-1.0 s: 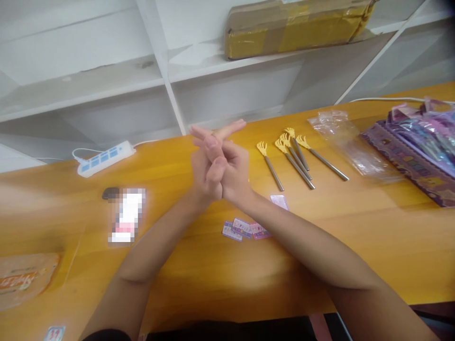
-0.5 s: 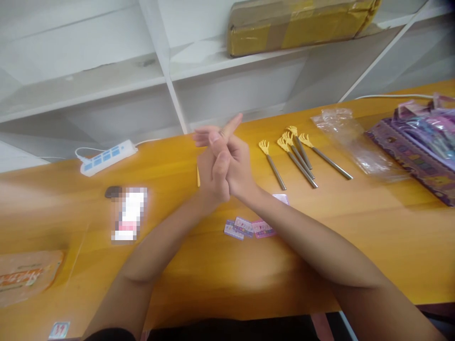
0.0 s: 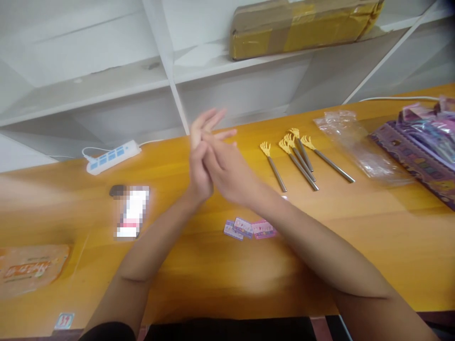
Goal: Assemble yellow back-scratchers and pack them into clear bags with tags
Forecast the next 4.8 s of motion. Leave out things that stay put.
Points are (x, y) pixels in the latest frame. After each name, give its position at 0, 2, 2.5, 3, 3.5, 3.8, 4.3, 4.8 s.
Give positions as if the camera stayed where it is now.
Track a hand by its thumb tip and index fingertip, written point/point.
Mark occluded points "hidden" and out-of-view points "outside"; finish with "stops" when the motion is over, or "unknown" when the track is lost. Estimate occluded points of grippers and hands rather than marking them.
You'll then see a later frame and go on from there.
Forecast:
yellow claw head on telescopic metal rod: (301, 148) hidden (287, 90) (235, 139) (235, 144) stops
yellow handle grip: hidden (194, 171) (203, 167) (203, 173) (205, 173) (204, 173) stops
left hand: (208, 136)/(223, 112) (196, 172)/(191, 175) (200, 171)/(201, 171) (206, 172)/(196, 178) stops

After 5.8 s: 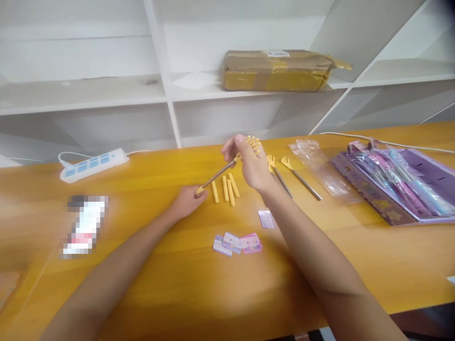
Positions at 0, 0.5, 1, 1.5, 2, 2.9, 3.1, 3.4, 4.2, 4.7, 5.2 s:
yellow claw head on telescopic metal rod: (230, 165) (228, 167) (218, 174) (212, 178) (219, 179) (221, 178) (219, 180) (217, 179) (233, 127) (249, 126) (252, 118)
yellow handle grip: (198, 192) (198, 192) (199, 191) (197, 191) (205, 198) (206, 196) (206, 195) (206, 195) (151, 167) (104, 143) (110, 139)
left hand: (206, 193)/(194, 198) (205, 194)/(193, 197) (204, 194)/(193, 196) (206, 194)/(194, 198) (215, 200)/(200, 204) (215, 198)/(202, 203) (216, 198)/(201, 202) (216, 199)/(202, 203) (164, 151)/(164, 157) (103, 139)/(102, 149) (112, 140)/(113, 149)
right hand: (238, 133)/(223, 154) (231, 139)/(219, 159) (219, 156)/(213, 175) (208, 161)/(205, 179) (215, 159)/(208, 161) (222, 166)/(211, 167) (220, 169)/(209, 169) (216, 170)/(208, 170) (290, 83)/(262, 119) (404, 89)/(389, 105) outside/(384, 95)

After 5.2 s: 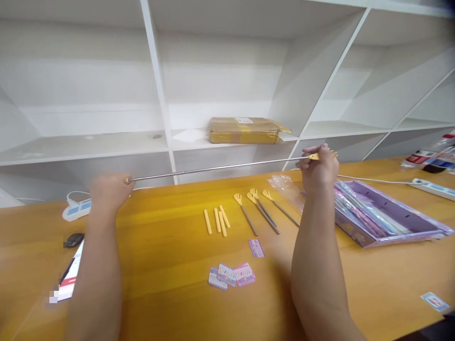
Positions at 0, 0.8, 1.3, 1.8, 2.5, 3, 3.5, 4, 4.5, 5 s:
yellow claw head on telescopic metal rod: (231, 166) (212, 183) (206, 183) (213, 183) (215, 167) (225, 165) (226, 165) (233, 165) (235, 166) (204, 183)
yellow handle grip: (127, 180) (159, 185) (181, 189) (187, 191) (153, 177) (109, 178) (113, 177) (121, 178) (134, 182) (183, 190)
left hand: (128, 181)/(127, 188) (177, 197)/(180, 203) (179, 192)/(178, 197) (183, 194)/(180, 202) (146, 182)/(147, 188) (101, 183)/(100, 192) (106, 180)/(105, 191) (116, 181)/(117, 190) (129, 185)/(133, 193) (176, 196)/(179, 202)
right hand: (332, 138)/(309, 152) (237, 160)/(223, 180) (219, 167)/(211, 186) (223, 165)/(211, 186) (265, 140)/(246, 160) (325, 142)/(309, 154) (328, 141)/(307, 155) (326, 143)/(321, 154) (317, 140)/(307, 154) (211, 171)/(215, 193)

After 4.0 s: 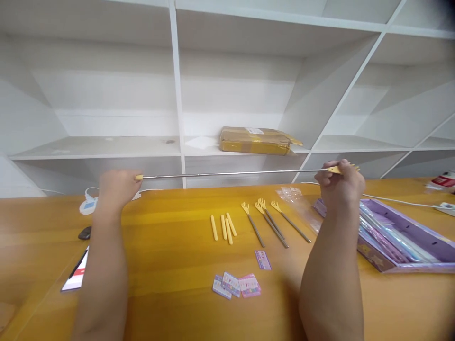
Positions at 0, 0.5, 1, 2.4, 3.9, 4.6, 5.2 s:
yellow claw head on telescopic metal rod: (245, 172) (247, 174) (215, 188) (223, 192) (244, 172) (250, 172) (243, 171)
yellow handle grip: (138, 177) (150, 181) (194, 193) (199, 195) (130, 179) (139, 179) (139, 179)
left hand: (134, 179)/(134, 188) (144, 184)/(147, 192) (187, 199)/(189, 205) (190, 194)/(191, 203) (125, 183)/(118, 187) (130, 184)/(128, 188) (133, 185)/(129, 188)
right hand: (340, 158)/(335, 168) (331, 154)/(320, 167) (224, 177)/(226, 198) (232, 181)/(235, 201) (351, 154)/(343, 175) (349, 154)/(345, 176) (340, 154)/(335, 172)

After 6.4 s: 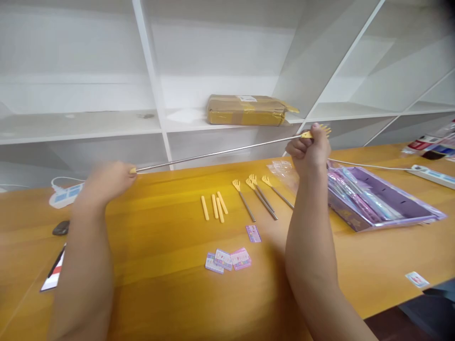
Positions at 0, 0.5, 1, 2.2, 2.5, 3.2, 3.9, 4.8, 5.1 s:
yellow claw head on telescopic metal rod: (233, 150) (198, 171) (185, 177) (198, 148) (215, 149) (212, 129) (201, 170) (193, 173) (196, 175)
yellow handle grip: (132, 171) (182, 183) (170, 186) (189, 169) (192, 169) (200, 170) hidden (240, 186) (240, 186)
clear plastic bag: (286, 176) (286, 176) (300, 181) (253, 122) (210, 130) (212, 117) hidden hidden hidden
left hand: (128, 178)/(125, 185) (180, 185)/(180, 193) (170, 189)/(170, 193) (204, 181)/(205, 182) (217, 196)/(217, 182) (215, 184)/(215, 189) (147, 147)/(143, 145) (164, 153)/(158, 149) (177, 160)/(170, 156)
right hand: (309, 121)/(313, 141) (206, 159)/(207, 177) (280, 167)/(279, 170) (242, 149)/(244, 147) (195, 172)/(199, 170) (205, 159)/(201, 165) (226, 191)/(230, 195) (219, 190)/(224, 192) (218, 191)/(225, 191)

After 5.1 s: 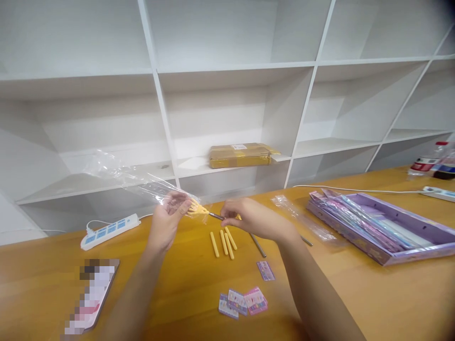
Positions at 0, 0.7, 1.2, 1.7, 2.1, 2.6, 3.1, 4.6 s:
yellow claw head on telescopic metal rod: (204, 210) (180, 201) (165, 203) (155, 198) (153, 189) (154, 181) (169, 185) (226, 281)
yellow handle grip: (237, 218) (218, 213) (205, 209) (198, 207) (191, 206) (185, 203) (193, 210) outside
clear plastic bag: (142, 181) (126, 183) (159, 199) (159, 198) (167, 194) (171, 195) (178, 195) (226, 313)
left hand: (190, 200)/(185, 198) (183, 198)/(179, 197) (206, 208)/(205, 207) (201, 204)/(200, 206) (206, 206)/(205, 208) (196, 201)/(194, 196) (210, 209)/(209, 210) (219, 311)/(220, 295)
right hand: (221, 223)/(227, 223) (225, 220)/(232, 226) (215, 214)/(220, 222) (218, 212)/(221, 216) (212, 213)/(226, 210) (220, 210)/(211, 203) (212, 213)/(212, 215) (217, 287)/(221, 303)

